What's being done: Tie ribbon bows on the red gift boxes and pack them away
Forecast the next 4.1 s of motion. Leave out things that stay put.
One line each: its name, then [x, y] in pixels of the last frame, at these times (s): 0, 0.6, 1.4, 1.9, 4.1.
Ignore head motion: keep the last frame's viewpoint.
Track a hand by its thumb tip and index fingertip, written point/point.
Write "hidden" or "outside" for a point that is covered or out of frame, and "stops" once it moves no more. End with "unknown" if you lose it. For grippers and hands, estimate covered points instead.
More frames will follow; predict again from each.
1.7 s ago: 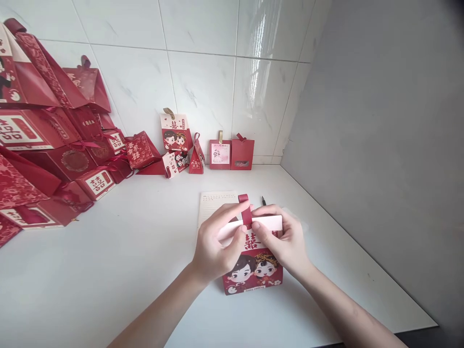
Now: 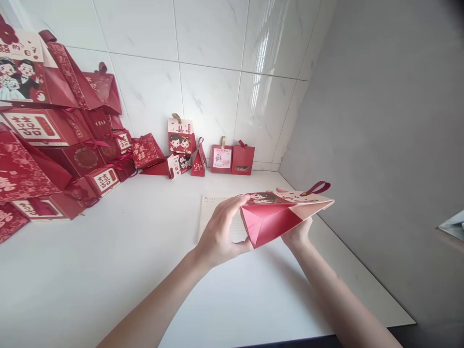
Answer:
red and cream gift box with cartoon couple: [279, 215] [257, 203] [250, 205] [248, 204] [244, 219]
left hand: [252, 235]/[248, 198] [233, 200]/[239, 208] [226, 198]/[233, 207] [224, 199]/[233, 203] [218, 241]/[217, 189]
right hand: [297, 195]/[280, 191] [269, 205]/[280, 216] [270, 203]/[280, 216] [269, 200]/[279, 216] unknown

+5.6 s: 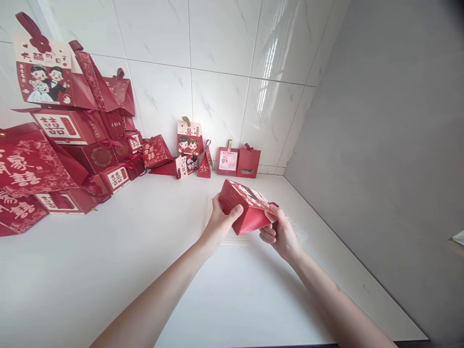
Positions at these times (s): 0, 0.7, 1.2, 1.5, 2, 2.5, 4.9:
red and cream gift box with cartoon couple: [248, 207] [251, 208] [266, 217] [256, 231] [253, 238] [254, 238] hidden
left hand: [242, 202]/[229, 192] [225, 193]/[237, 192] [226, 199]/[235, 200] [243, 210]/[243, 212] [242, 213]/[239, 222] [242, 214]/[241, 221] unknown
right hand: [267, 205]/[276, 228] [271, 203]/[272, 218] [284, 201]/[280, 205] [274, 206]/[282, 195] [264, 212]/[258, 206] [262, 214]/[267, 199] unknown

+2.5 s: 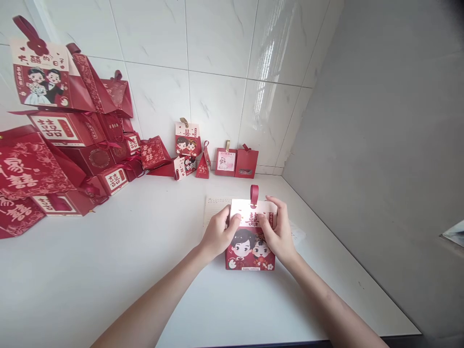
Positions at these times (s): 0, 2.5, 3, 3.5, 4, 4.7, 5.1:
black and clear pen: hidden hidden hidden [253, 233] [263, 222] [256, 213] [254, 224]
lined notebook: [216, 211] [216, 211] [216, 211] [216, 211] [216, 211] [228, 235] [246, 287]

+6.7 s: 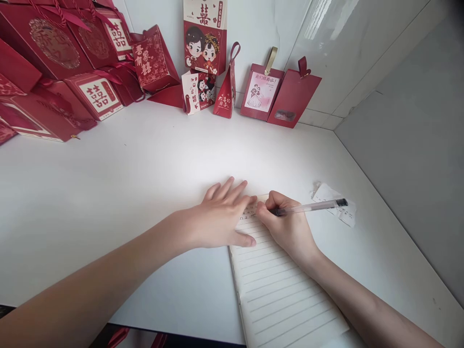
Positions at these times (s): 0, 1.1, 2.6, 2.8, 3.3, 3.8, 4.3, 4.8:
plain red gift box with window: [294, 100] [294, 100] [294, 100] [294, 100] [294, 100] [298, 87] [273, 203] [271, 213]
black and clear pen: [302, 208] [302, 202] [281, 206] [282, 203] [282, 203] [282, 203] [282, 203] hidden
left hand: [258, 240]/[252, 198] [249, 230]/[252, 189] [279, 173]/[275, 197] [240, 158]/[236, 173] [246, 163]/[239, 178] [241, 156]/[241, 170] [221, 138]/[236, 155] [279, 167]/[249, 169]
right hand: [261, 205]/[277, 217] [290, 181]/[284, 179] [285, 180]/[272, 183] [285, 146]/[279, 144] unknown

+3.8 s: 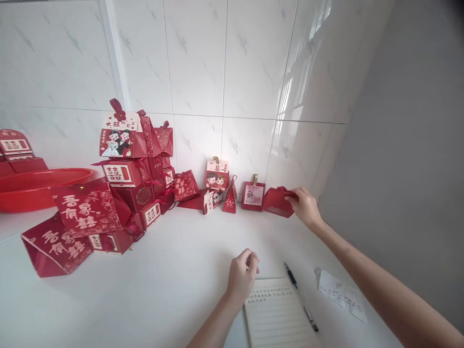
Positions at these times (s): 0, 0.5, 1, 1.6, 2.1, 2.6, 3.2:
plain red gift box with window: [279, 201] [284, 298] [282, 308] [282, 308] [281, 312] stops
left hand: [255, 254]/[257, 266] [243, 248]/[253, 257] [279, 276]/[265, 279] [280, 270]/[282, 271] [282, 275]/[294, 277] [283, 272]/[288, 270] [277, 273]/[294, 270]
right hand: [289, 196]/[288, 197] [302, 274]/[295, 268] [295, 290]/[296, 279] [296, 289]/[293, 279] [293, 293]/[290, 284] stops

